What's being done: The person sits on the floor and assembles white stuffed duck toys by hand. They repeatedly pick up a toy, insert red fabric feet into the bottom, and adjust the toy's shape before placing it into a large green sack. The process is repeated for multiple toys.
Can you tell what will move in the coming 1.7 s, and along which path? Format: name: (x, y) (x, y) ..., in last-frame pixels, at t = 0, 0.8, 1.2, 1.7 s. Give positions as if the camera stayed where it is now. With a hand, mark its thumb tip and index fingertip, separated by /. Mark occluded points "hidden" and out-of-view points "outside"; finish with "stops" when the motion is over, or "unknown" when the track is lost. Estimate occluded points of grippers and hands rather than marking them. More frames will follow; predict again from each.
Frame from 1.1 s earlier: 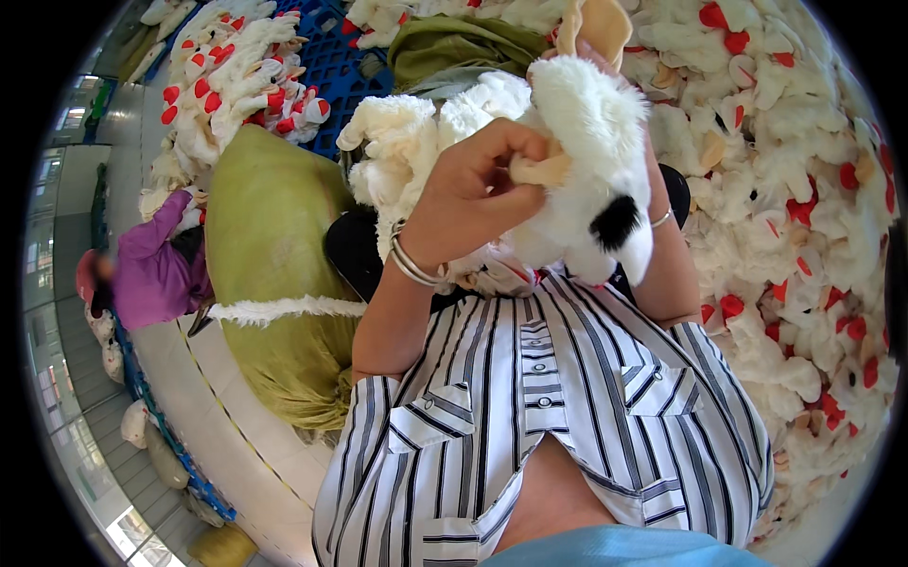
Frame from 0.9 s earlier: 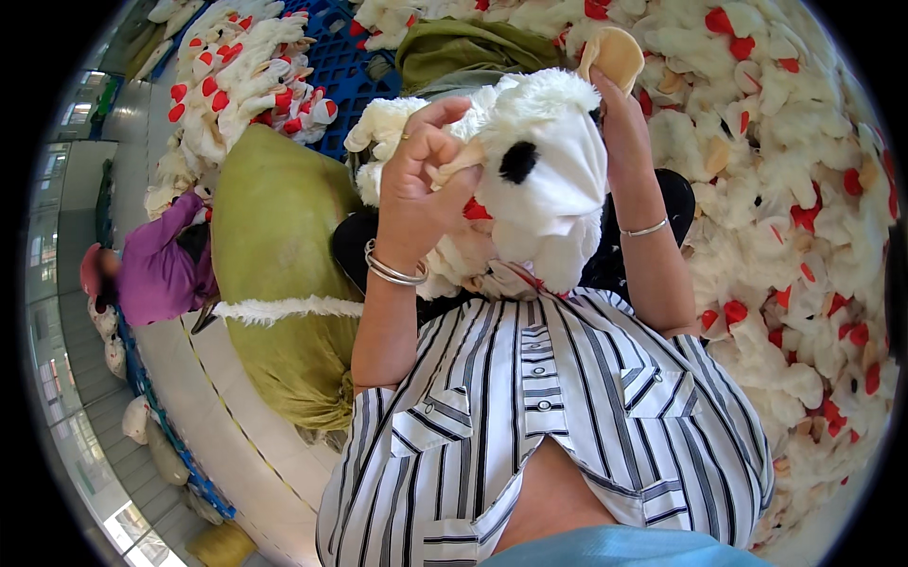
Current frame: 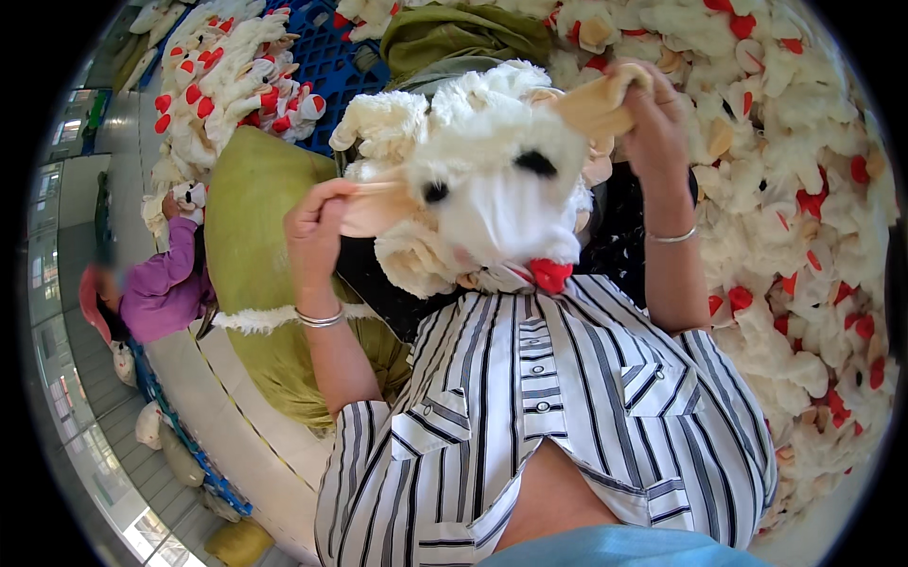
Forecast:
white plush toy with tan ears: (497, 184) (456, 178) (445, 172) (469, 173)
left hand: (355, 194)/(366, 185) (427, 136)/(436, 132) (409, 132)/(428, 126) (430, 124)/(454, 112)
right hand: (612, 87)/(596, 75) (462, 174)/(461, 164) (483, 210)/(485, 196) (494, 195)/(497, 218)

